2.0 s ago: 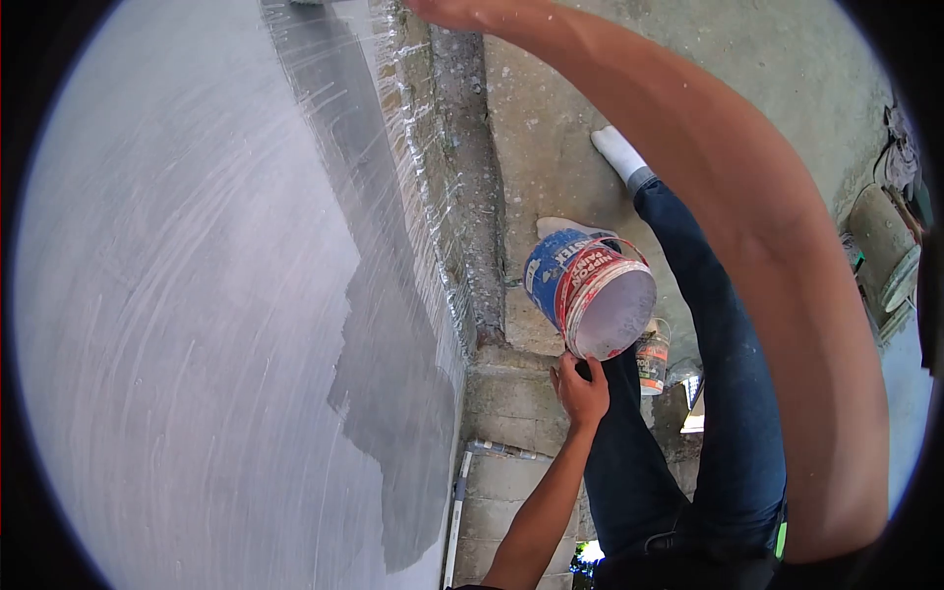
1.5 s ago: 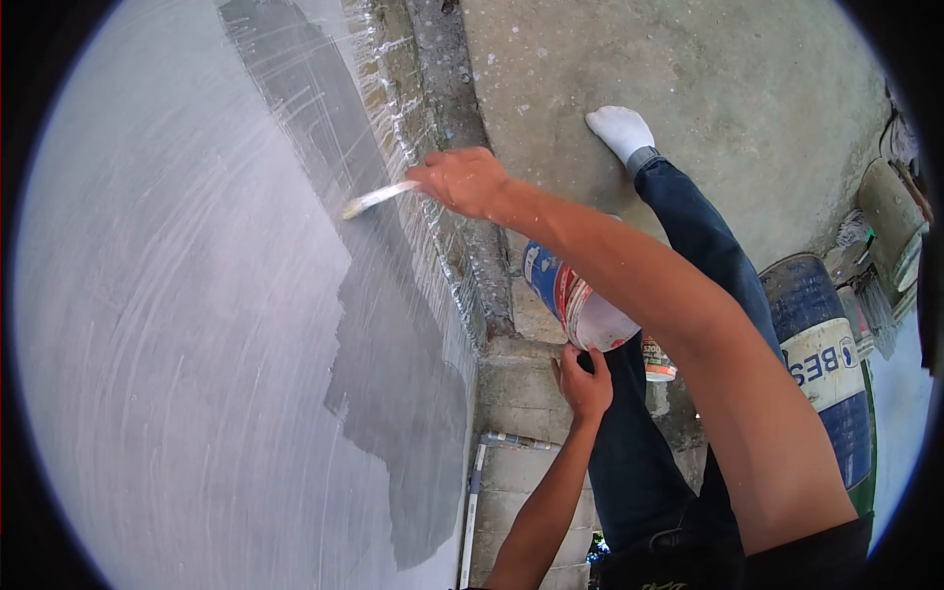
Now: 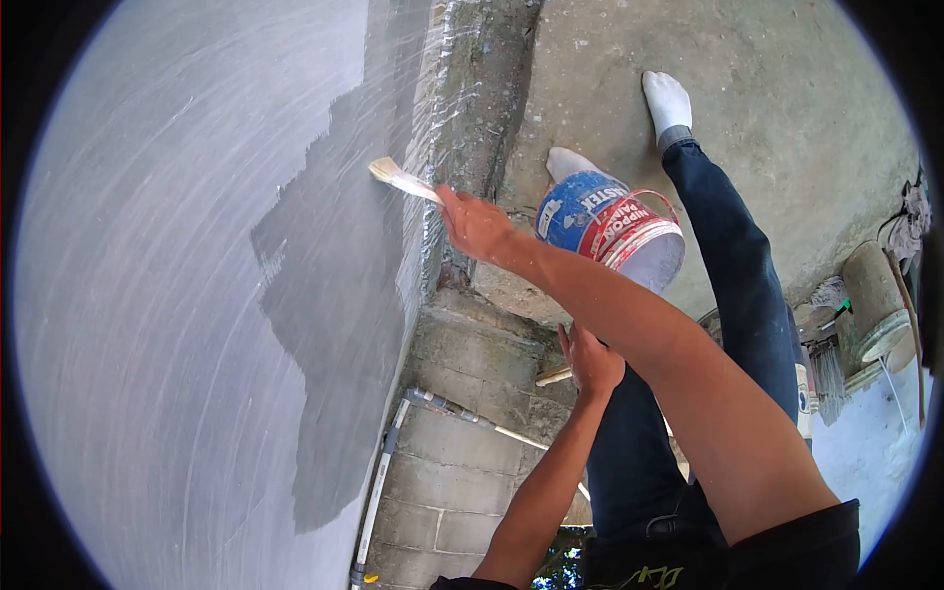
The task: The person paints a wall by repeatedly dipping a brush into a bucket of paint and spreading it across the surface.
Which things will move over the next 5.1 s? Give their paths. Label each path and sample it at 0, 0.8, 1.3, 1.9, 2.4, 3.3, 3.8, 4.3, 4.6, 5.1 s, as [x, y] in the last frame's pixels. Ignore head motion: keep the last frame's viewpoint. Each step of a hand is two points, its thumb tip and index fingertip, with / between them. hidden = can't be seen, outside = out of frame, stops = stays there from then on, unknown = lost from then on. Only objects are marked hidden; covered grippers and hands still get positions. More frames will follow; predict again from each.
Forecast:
white paintbrush: [404, 181] [420, 192] [458, 62] [430, 134] [413, 87] [887, 226] [737, 94] [610, 39] outside hidden
blue and red paint bucket: [611, 232] [608, 246] [590, 267] [579, 269] [581, 276] [627, 218] [693, 125] [591, 67] [609, 32] outside
left hand: [614, 322]/[592, 308] [608, 342]/[592, 331] [593, 336]/[581, 336] [590, 333]/[576, 331] [595, 328]/[580, 323] [600, 308]/[575, 313] [670, 281]/[618, 292] [614, 250]/[551, 268] [599, 197]/[550, 230] [715, 77]/[666, 114]
right hand: [448, 207]/[445, 191] [447, 213]/[451, 207] [491, 76]/[488, 66] [475, 133]/[462, 123] [445, 121]/[450, 115] [909, 292]/[903, 252] [796, 158]/[769, 114] [673, 78]/[639, 44] [776, 54]/[744, 4] unknown

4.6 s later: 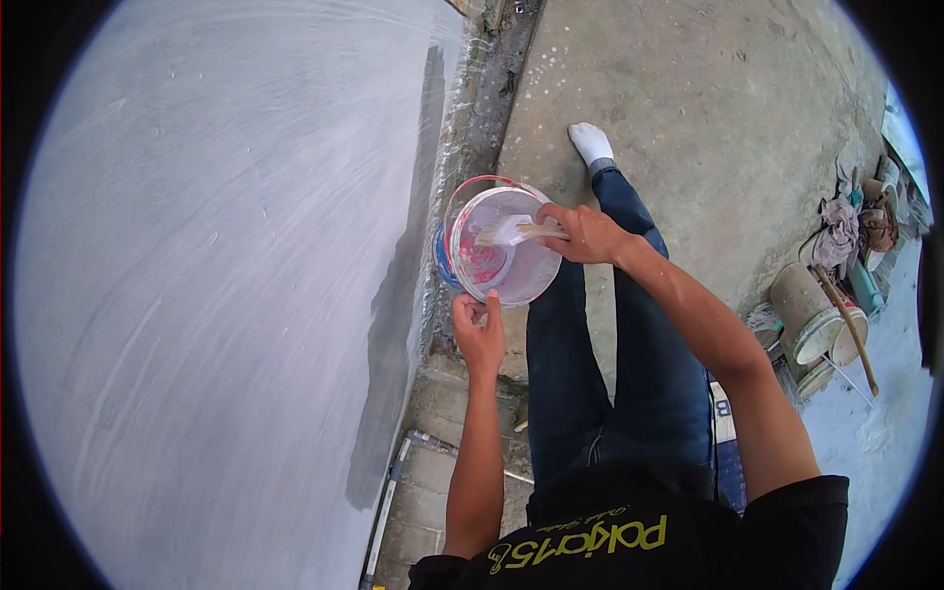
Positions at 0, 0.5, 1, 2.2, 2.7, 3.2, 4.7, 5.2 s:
white paintbrush: [516, 232] [573, 177] [598, 167] [459, 51] [463, 21] [466, 34] [458, 129] hidden
blue and red paint bucket: [499, 245] [535, 212] [561, 184] [596, 199] [591, 203] [589, 206] [587, 187] [581, 200]
left hand: [493, 294]/[483, 303] [520, 260]/[510, 270] [546, 233]/[533, 243] [590, 248]/[578, 248] [587, 253]/[573, 254] [580, 254]/[567, 257] [572, 244]/[560, 246] [569, 247]/[557, 247]
right hand: [548, 240]/[545, 219] [613, 203]/[614, 187] [643, 190]/[646, 181] [494, 47]/[488, 35] [492, 44]/[492, 36] [500, 38]/[499, 32] [488, 137]/[480, 131] [514, 28]/[512, 24]

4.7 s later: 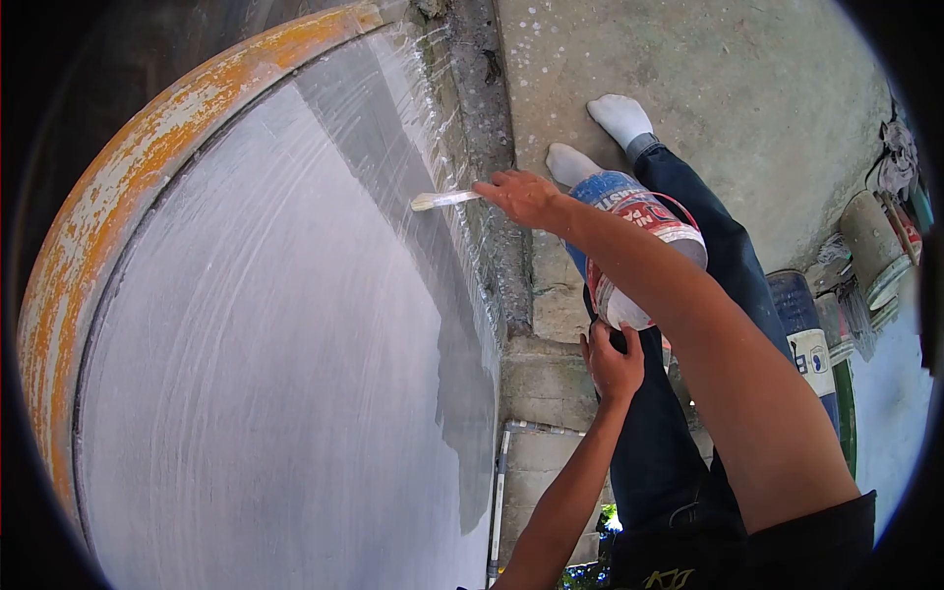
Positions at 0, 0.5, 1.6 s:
blue and red paint bucket: [634, 233] [629, 252] [622, 253]
right hand: [489, 193]/[476, 188] [456, 21]/[451, 14] [457, 31]/[456, 24]

